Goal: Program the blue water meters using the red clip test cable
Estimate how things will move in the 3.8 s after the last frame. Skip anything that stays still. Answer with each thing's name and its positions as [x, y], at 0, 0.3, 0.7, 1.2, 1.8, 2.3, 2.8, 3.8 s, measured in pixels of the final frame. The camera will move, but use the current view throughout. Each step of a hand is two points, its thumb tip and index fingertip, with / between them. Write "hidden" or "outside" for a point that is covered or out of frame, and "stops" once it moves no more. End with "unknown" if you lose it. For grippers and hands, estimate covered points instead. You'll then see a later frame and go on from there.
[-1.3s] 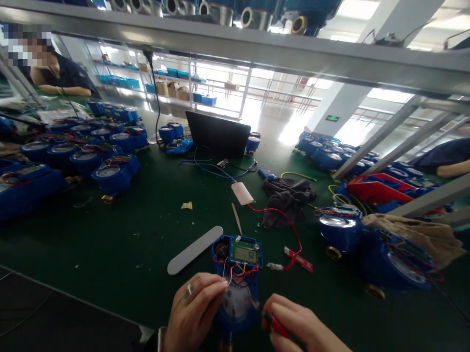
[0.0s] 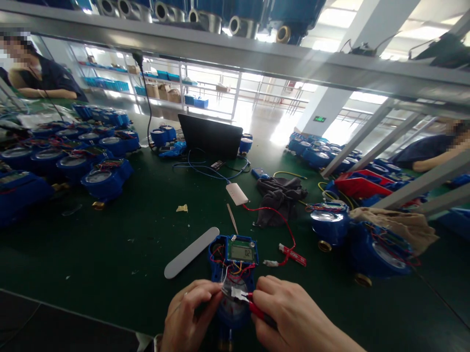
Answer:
red-handled cutting pliers: [253, 304] [252, 302] [280, 302] [289, 305] stops
red clip test cable: [291, 233] [291, 233] [291, 233] [292, 233] [288, 216] [264, 208] [259, 207] [252, 206]
left hand: [219, 297]/[213, 296] [218, 297]/[212, 295] [207, 295]/[202, 291] [202, 256]/[203, 248] [243, 263]/[234, 239] [242, 267]/[234, 240] stops
right hand: [258, 317]/[260, 326] [257, 315]/[261, 326] [292, 318]/[277, 312] [280, 262]/[275, 260] [282, 251]/[280, 245] [266, 256]/[261, 256] [264, 256]/[260, 258] [259, 255]/[257, 260]

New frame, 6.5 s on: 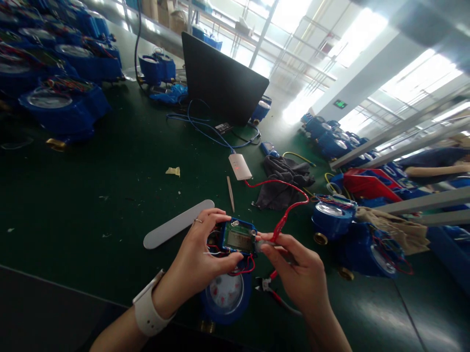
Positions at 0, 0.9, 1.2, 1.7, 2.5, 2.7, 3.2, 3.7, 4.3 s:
right hand: [262, 244]/[259, 238] [261, 245]/[257, 240] [265, 245]/[261, 240] [273, 243]/[271, 238] [265, 245]/[261, 241] stops

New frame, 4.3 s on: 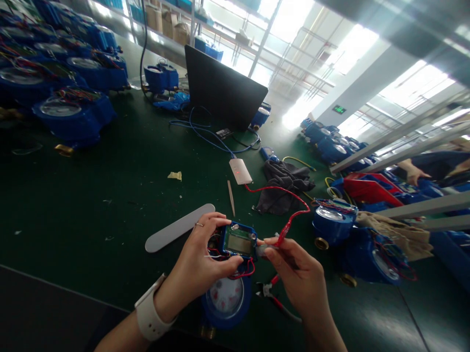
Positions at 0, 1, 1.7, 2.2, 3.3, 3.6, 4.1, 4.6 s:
blue water meter with LCD: [228, 276] [228, 275] [227, 275] [227, 275] [227, 277] [230, 248] stops
red clip test cable: [300, 211] [299, 211] [299, 211] [299, 211] [315, 211] [324, 218] [334, 224] [352, 226]
left hand: [237, 255]/[233, 227] [237, 255]/[233, 227] [237, 255]/[233, 227] [237, 255]/[233, 228] [237, 254]/[232, 226] [236, 251]/[227, 216] [305, 277]/[273, 290] [285, 266]/[261, 295]
right hand: [265, 249]/[263, 244] [265, 249]/[263, 243] [264, 249]/[262, 244] [266, 250]/[263, 245] [284, 249]/[280, 243] [312, 254]/[297, 246] [312, 268]/[301, 259] [345, 258]/[327, 248]

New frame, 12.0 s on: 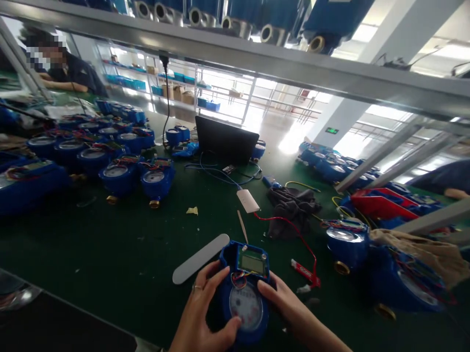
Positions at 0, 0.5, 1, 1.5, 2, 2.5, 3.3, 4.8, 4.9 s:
left hand: [229, 311]/[228, 271] [231, 281]/[240, 276] [233, 284]/[230, 270] [230, 283]/[231, 263] [231, 284]/[236, 263] [242, 274]/[244, 270] [237, 258]/[239, 254] [229, 303]/[234, 318] [229, 304]/[234, 317]
right hand: [258, 279]/[249, 263] [254, 274]/[255, 244] [252, 263]/[255, 241] [259, 259]/[270, 243] [265, 251]/[278, 234] [262, 257]/[277, 237] [259, 256]/[274, 233] outside/[297, 307] outside/[300, 308]

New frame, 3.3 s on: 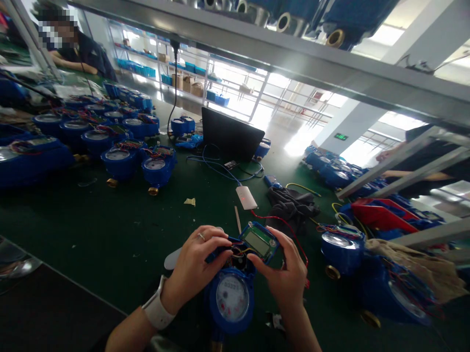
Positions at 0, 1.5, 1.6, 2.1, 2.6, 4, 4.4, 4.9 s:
red-handled cutting pliers: [279, 322] [279, 322] [279, 322] [277, 318] [262, 311] [286, 299] stops
red clip test cable: [295, 236] [295, 236] [295, 236] [295, 236] [295, 236] [295, 236] [295, 236] [303, 246]
left hand: [228, 250]/[231, 246] [216, 291]/[220, 305] [216, 292]/[219, 305] [217, 294]/[222, 307] [219, 293]/[223, 306] [216, 265]/[214, 237] [219, 261]/[216, 231] [225, 265]/[225, 239]
right hand: [251, 250]/[268, 230] outside/[283, 303] [315, 351]/[286, 305] [286, 343]/[270, 334] [270, 325]/[268, 333] [251, 276]/[242, 243] [261, 268]/[256, 226] [299, 286]/[306, 295]

